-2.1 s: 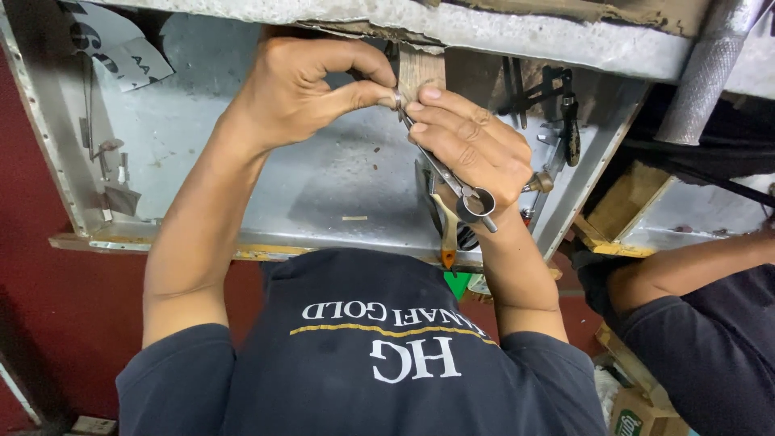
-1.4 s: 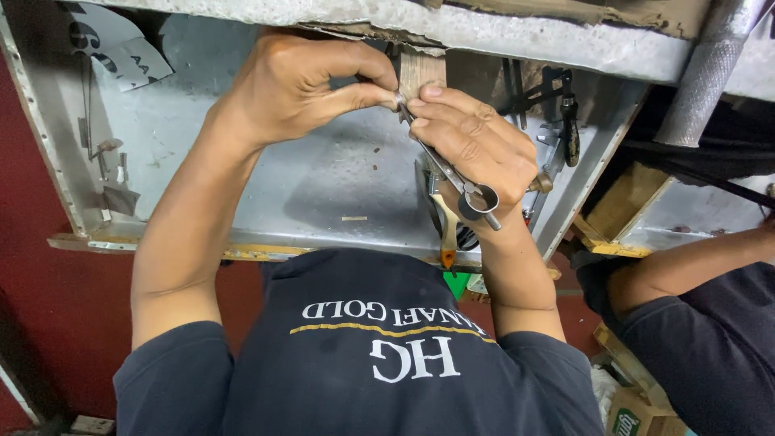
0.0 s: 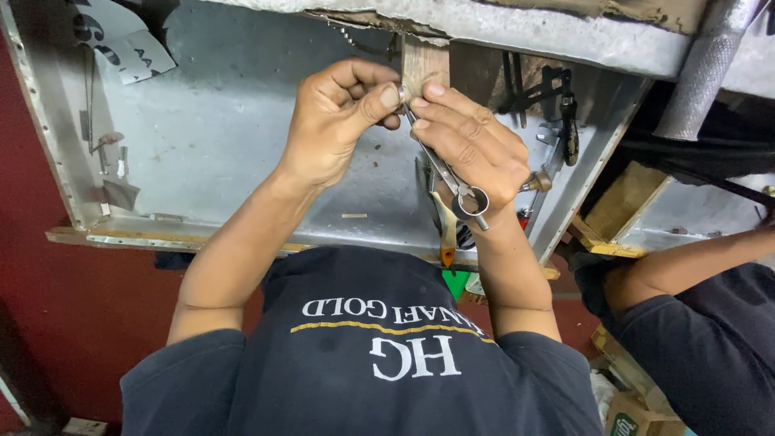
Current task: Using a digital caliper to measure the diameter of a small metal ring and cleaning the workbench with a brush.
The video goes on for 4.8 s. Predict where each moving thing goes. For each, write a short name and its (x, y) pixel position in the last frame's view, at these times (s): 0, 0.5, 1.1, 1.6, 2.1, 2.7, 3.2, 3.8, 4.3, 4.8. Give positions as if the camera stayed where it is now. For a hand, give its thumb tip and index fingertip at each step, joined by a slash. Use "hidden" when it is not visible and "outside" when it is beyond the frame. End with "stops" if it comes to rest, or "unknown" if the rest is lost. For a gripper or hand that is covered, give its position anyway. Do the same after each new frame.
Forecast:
small metal ring: (402, 93) (402, 94) (402, 96) (404, 97) (402, 96) (402, 97) (399, 94) (396, 93) (395, 92) (387, 99)
steel spring divider caliper: (443, 168) (458, 167) (454, 164) (450, 165) (444, 173) (453, 166) (444, 168) (435, 169) (439, 171) (490, 202)
left hand: (397, 95)/(396, 85) (393, 93)/(396, 71) (395, 95)/(398, 89) (393, 95)/(391, 98) (392, 96)/(387, 96) (393, 98)/(392, 94) (388, 98)/(389, 105) (386, 98)/(391, 100) (386, 97)/(391, 100) (382, 101)/(383, 102)
right hand: (436, 173)/(413, 128) (431, 137)/(424, 133) (436, 123)/(420, 123) (442, 142)/(418, 122) (427, 155)/(412, 130) (438, 131)/(420, 125) (422, 139)/(412, 130) (421, 136)/(408, 130) (425, 132)/(412, 128) (459, 177)/(451, 144)

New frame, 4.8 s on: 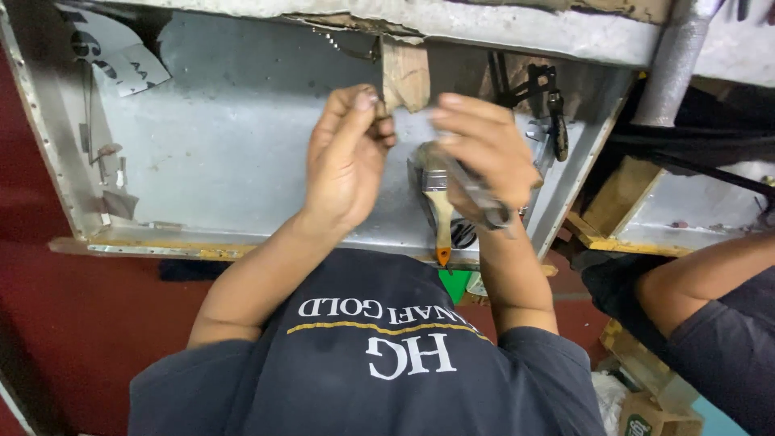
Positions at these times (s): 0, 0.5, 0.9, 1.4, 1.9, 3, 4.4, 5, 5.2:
small metal ring: (372, 96) (357, 146) (375, 157) (388, 207) (400, 230) (376, 187) (391, 117) (385, 160) (377, 156)
steel spring divider caliper: (475, 191) (487, 196) (493, 198) (516, 178) (480, 194) (529, 240) (497, 125) (456, 154) (447, 159)
paintbrush with orange-tipped wooden handle: (440, 202) (448, 198) (509, 181) (484, 189) (467, 203) (483, 223) stops
left hand: (367, 98)/(368, 99) (352, 148)/(355, 132) (375, 170)/(368, 163) (389, 219)/(395, 211) (401, 238)/(398, 235) (374, 188)/(371, 175) (388, 121)/(374, 96) (385, 160)/(387, 158) (379, 161)/(378, 159)
right hand: (443, 168)/(434, 136) (457, 202)/(451, 197) (474, 183)/(484, 176) (483, 180)/(487, 173) (485, 176)/(470, 158) (458, 250)/(467, 271) (501, 136)/(468, 118) (454, 170)/(427, 161) (453, 175)/(429, 175)

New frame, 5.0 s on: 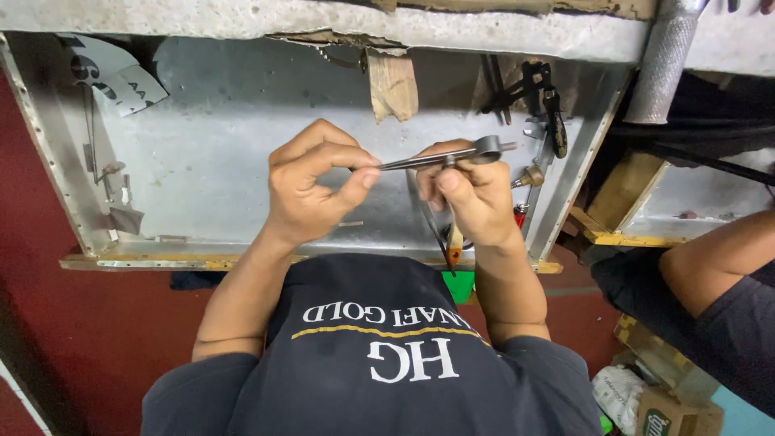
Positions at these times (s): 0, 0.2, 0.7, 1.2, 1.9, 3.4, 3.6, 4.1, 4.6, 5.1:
small metal ring: (374, 166) (366, 162) (369, 167) (368, 172) (368, 174) (397, 208) (397, 208) (385, 200) (391, 202) (394, 203)
steel spring divider caliper: (447, 157) (438, 162) (439, 179) (437, 182) (439, 174) (496, 225) (494, 222) (491, 195) (489, 190) (486, 180)
left hand: (375, 166)/(376, 164) (368, 167)/(368, 165) (368, 170)/(370, 169) (367, 178)/(371, 174) (367, 181)/(371, 172) (388, 209)/(380, 202) (385, 209)/(379, 201) (379, 202)/(372, 190) (385, 204)/(378, 192) (385, 209)/(384, 196)
right hand: (444, 174)/(418, 165) (444, 178)/(421, 179) (430, 193)/(421, 191) (414, 209)/(426, 190) (416, 202)/(424, 159) (482, 232)/(465, 219) (482, 230)/(465, 216) (476, 206)/(462, 185) (468, 200)/(457, 184) (465, 190)/(451, 173)

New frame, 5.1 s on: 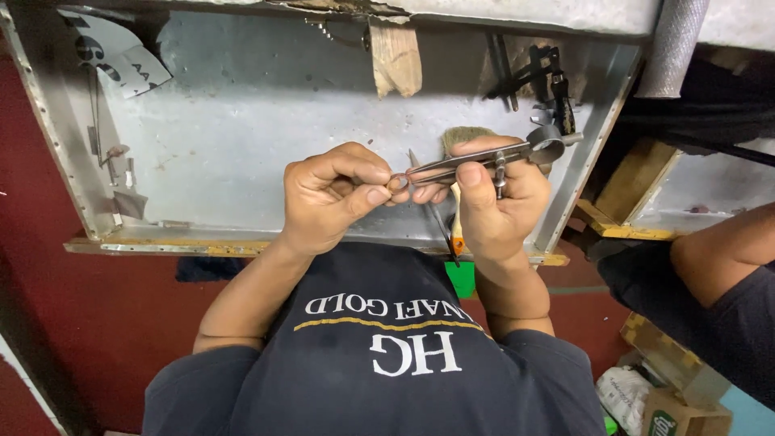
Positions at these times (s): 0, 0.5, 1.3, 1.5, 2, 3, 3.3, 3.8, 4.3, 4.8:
small metal ring: (397, 183) (396, 180) (389, 183) (387, 191) (383, 189) (383, 187) (389, 184) stops
steel spring divider caliper: (490, 157) (486, 152) (511, 156) (514, 165) (489, 176) (475, 161) (482, 151) (482, 146) (483, 153) (483, 154)
left hand: (387, 189)/(387, 176) (384, 185)/(388, 169) (383, 187)/(376, 176) (381, 196)/(371, 185) (372, 189)/(369, 179) (373, 187)/(370, 176) (378, 189)/(379, 176) (382, 189)/(386, 173) stops
right hand: (469, 167)/(456, 152) (463, 167)/(451, 148) (526, 175)/(479, 145) (503, 177)/(485, 156) (459, 189)/(455, 174) (448, 173)/(444, 161) (450, 162)/(446, 136) (451, 161)/(445, 133) (454, 168)/(453, 141) (454, 169)/(453, 143)

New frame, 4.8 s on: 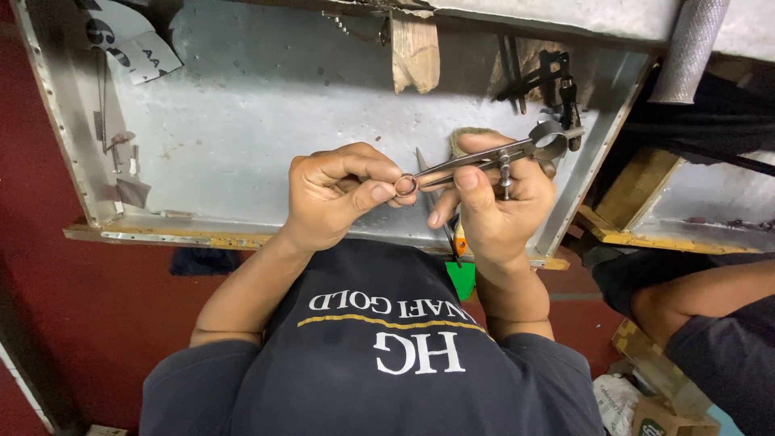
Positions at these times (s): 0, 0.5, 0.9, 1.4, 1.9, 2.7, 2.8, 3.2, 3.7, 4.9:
small metal ring: (406, 184) (403, 186) (395, 189) (391, 185) (395, 185) (402, 166) (399, 143) (398, 105) (395, 105) (397, 97)
steel spring divider caliper: (496, 154) (520, 152) (511, 167) (488, 170) (490, 171) (496, 158) (511, 142) (493, 108) (472, 113) (465, 119)
left hand: (394, 187)/(401, 174) (390, 187)/(394, 176) (387, 189)/(384, 180) (378, 183)/(373, 175) (382, 183)/(380, 176) (397, 170)/(392, 153) (393, 140)/(388, 112) (389, 99)/(386, 85) (391, 103)/(394, 96) (395, 98)/(389, 87)
right hand: (468, 168)/(467, 142) (536, 170)/(486, 140) (501, 180)/(478, 163) (477, 182)/(459, 168) (479, 184)/(460, 169) (481, 171)/(470, 153) (491, 156)/(480, 138) (458, 107)/(463, 100) (440, 103)/(447, 93) (434, 106)/(439, 97)

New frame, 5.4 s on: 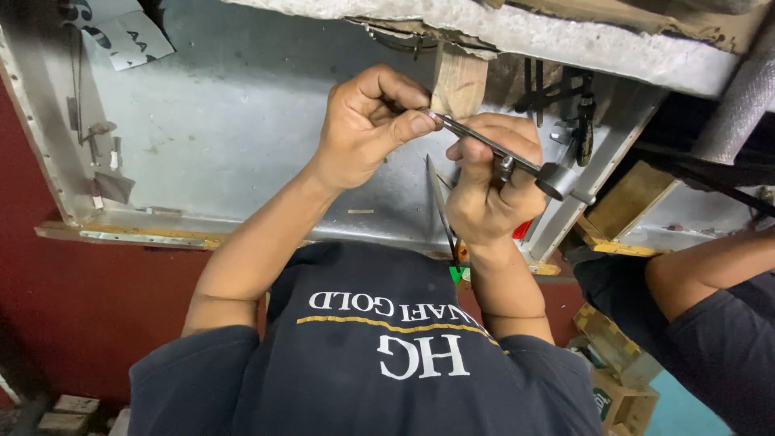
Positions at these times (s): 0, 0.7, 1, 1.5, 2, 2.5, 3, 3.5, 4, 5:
small metal ring: (434, 117) (433, 115) (432, 116) (431, 115) (432, 115) (431, 116) (432, 115) (432, 115) (433, 123) (420, 131)
steel spring divider caliper: (511, 159) (510, 150) (510, 152) (507, 155) (506, 156) (506, 156) (502, 163) (508, 159) (529, 172) (536, 162)
left hand: (429, 119)/(419, 104) (435, 117)/(423, 104) (432, 118)/(420, 107) (432, 119)/(421, 106) (432, 121)/(421, 108) (432, 119)/(421, 110) (431, 121)/(421, 106) (432, 121)/(423, 109) (435, 129)/(425, 114) (414, 141)/(417, 115)
right hand: (479, 147)/(487, 133) (479, 144)/(481, 129) (479, 143)/(481, 131) (476, 147)/(478, 130) (478, 150)/(477, 134) (477, 145)/(481, 133) (474, 145)/(472, 131) (476, 144)/(478, 131) (505, 159)/(501, 148) (498, 154)/(500, 141)

